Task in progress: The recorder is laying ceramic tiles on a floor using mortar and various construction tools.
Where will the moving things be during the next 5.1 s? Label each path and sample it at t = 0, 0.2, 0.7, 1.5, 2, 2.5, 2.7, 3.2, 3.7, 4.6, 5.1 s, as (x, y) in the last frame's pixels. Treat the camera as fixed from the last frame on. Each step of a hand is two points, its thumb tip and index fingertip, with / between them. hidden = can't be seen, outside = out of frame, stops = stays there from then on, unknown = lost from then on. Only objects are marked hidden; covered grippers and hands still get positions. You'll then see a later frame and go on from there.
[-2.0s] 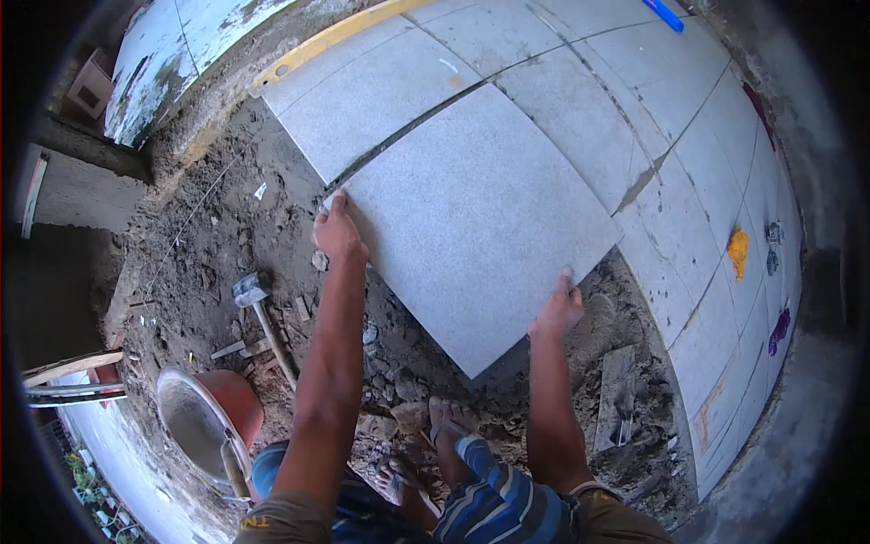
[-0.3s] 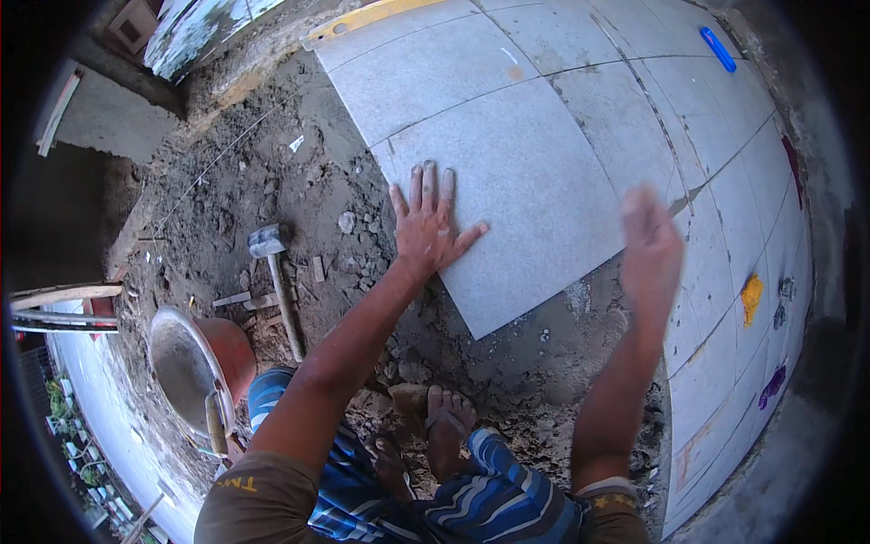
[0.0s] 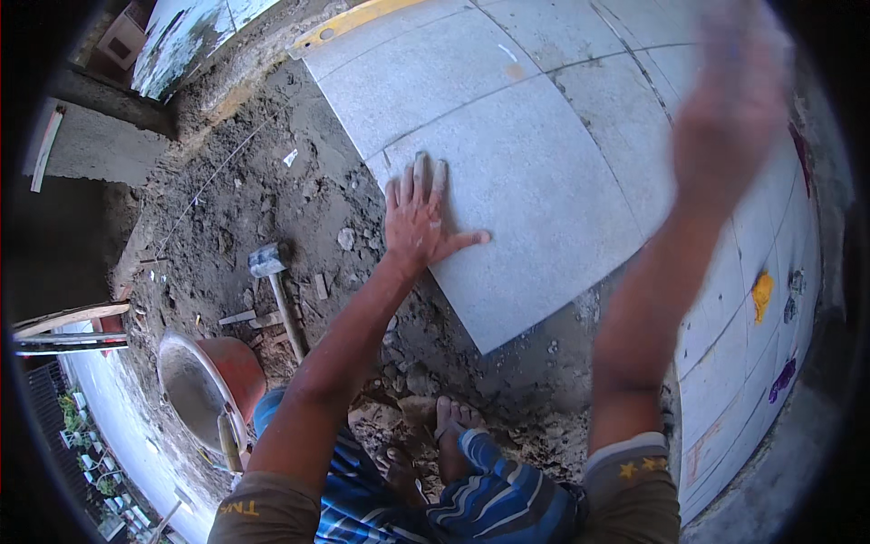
left hand: (494, 240)/(446, 164) (501, 242)/(455, 158) (495, 241)/(445, 161) (497, 199)/(440, 122) (492, 198)/(435, 121) unknown

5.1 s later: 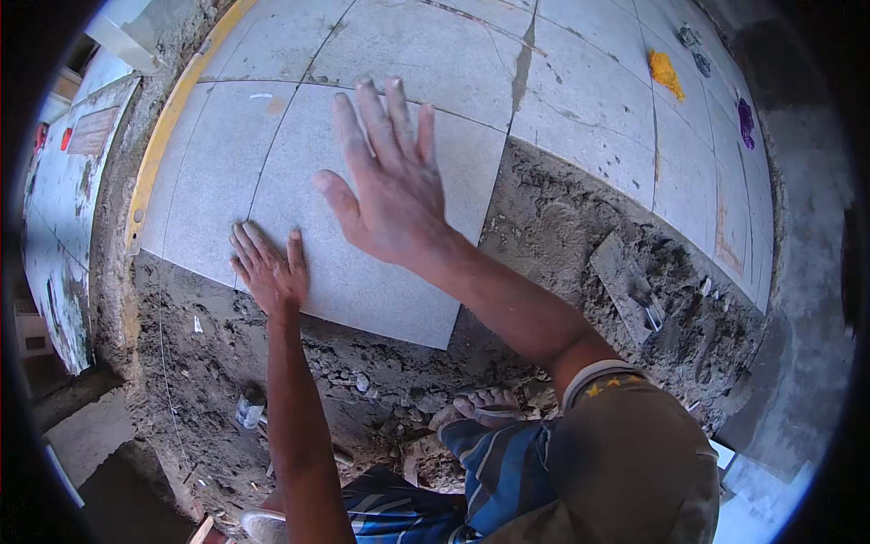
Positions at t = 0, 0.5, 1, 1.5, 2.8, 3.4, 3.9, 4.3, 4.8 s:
left hand: (295, 233)/(244, 222) (298, 230)/(244, 224) (293, 221)/(245, 218) (298, 225)/(245, 221) (218, 209)/(179, 208) (218, 217)/(182, 211) (279, 230)/(229, 219) (289, 226)/(237, 213) (290, 226)/(236, 216)
right hand: (316, 196)/(339, 120) (311, 247)/(310, 198) (288, 182)/(287, 135) (317, 222)/(311, 168) (313, 229)/(313, 170) (303, 232)/(308, 172) (324, 199)/(342, 134) (359, 264)/(373, 201) (348, 282)/(353, 219)

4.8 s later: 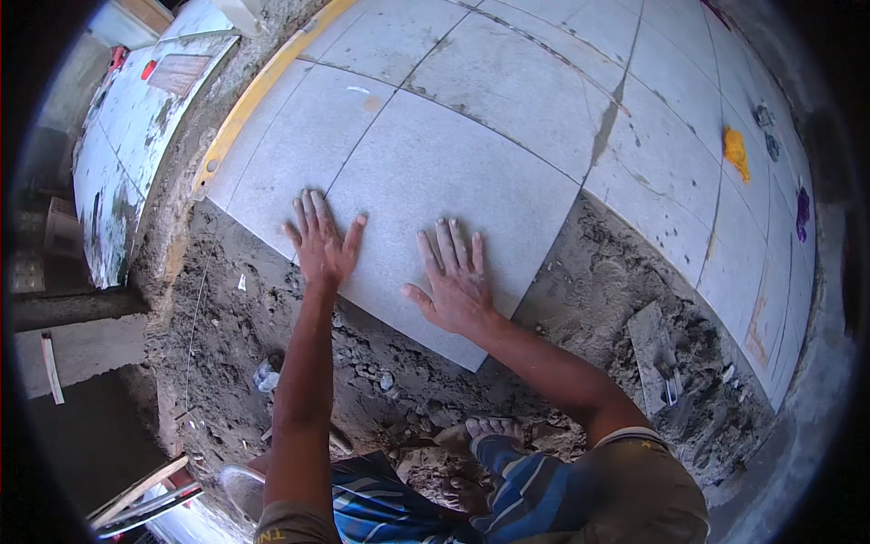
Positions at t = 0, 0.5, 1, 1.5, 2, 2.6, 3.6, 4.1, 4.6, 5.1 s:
left hand: (363, 217)/(312, 192) (365, 216)/(314, 190) (366, 212)/(313, 187) (373, 208)/(320, 184) (350, 187)/(297, 169) (301, 177)/(266, 159) (361, 202)/(313, 174) (363, 202)/(318, 175) unknown
right hand: (406, 285)/(426, 228) (384, 265)/(401, 202) (379, 224)/(385, 165) (389, 234)/(399, 179) unknown

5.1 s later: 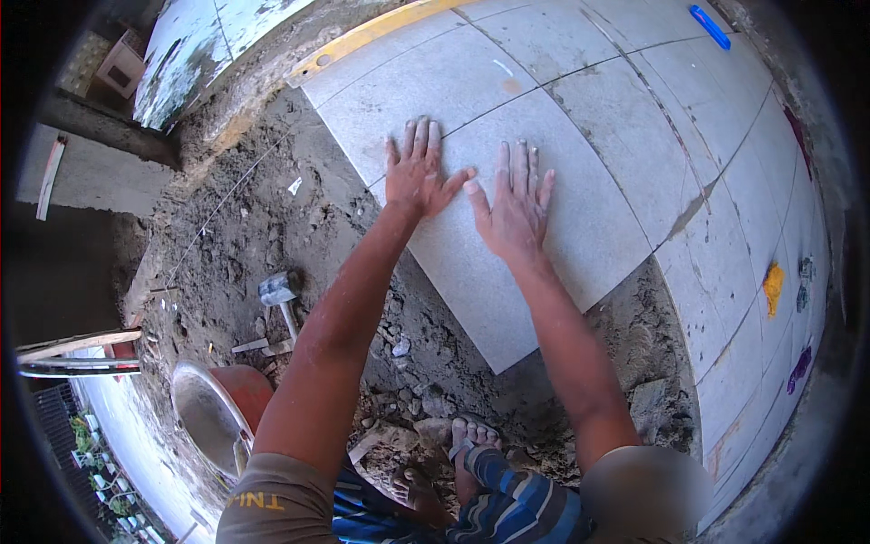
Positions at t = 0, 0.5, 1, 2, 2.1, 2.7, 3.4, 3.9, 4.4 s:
mortar-covered rectangular float trowel: (648, 412) (648, 412) (648, 412) (648, 412) (648, 412) (656, 522) (642, 451) (633, 463) (611, 439)
left hand: (473, 173)/(433, 122) (473, 173)/(434, 122) (464, 170)/(428, 120) (414, 324)/(388, 281) (385, 346)/(359, 311) (418, 408)/(412, 368) (454, 436)/(438, 398) (443, 448)/(426, 411) (377, 536)/(355, 507)
right hand: (470, 190)/(511, 149) (461, 248)/(499, 201) (466, 280)/(502, 241) (633, 420)/(653, 415) (635, 426)/(653, 421) (658, 523)/(649, 513) (645, 438)/(629, 439) (639, 443)/(624, 450) (624, 415)/(612, 417)

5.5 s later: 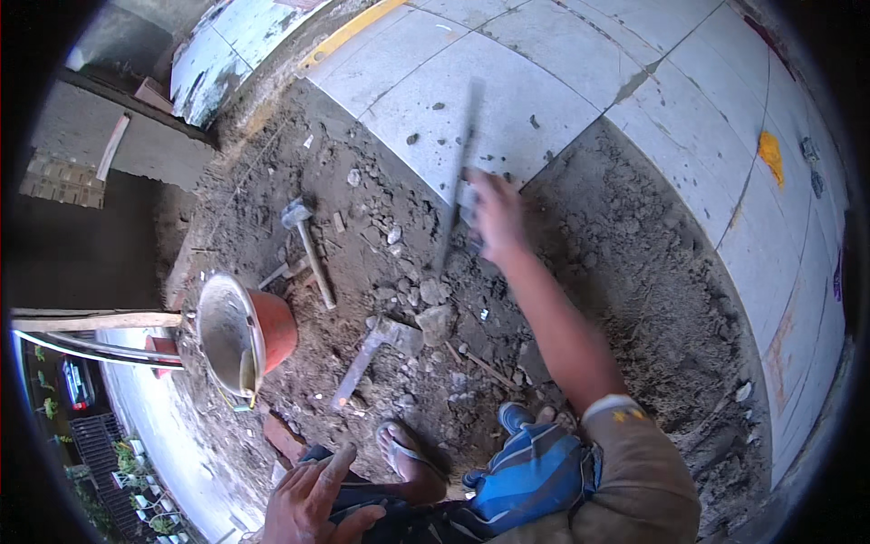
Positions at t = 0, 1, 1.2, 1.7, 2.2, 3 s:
mortar-covered rectangular float trowel: (461, 177) (516, 162) (596, 218) (642, 313) (605, 224) (602, 191)
left hand: (372, 509)/(348, 447) (387, 500)/(363, 439) (384, 500)/(365, 441) (443, 449)/(441, 380) (447, 404)/(437, 379) (430, 413)/(424, 382)
right hand: (472, 171)/(468, 186) (531, 158)/(526, 171) (608, 208)/(596, 218) (656, 296)/(638, 310) (585, 249)/(605, 209) (629, 173)/(622, 166)

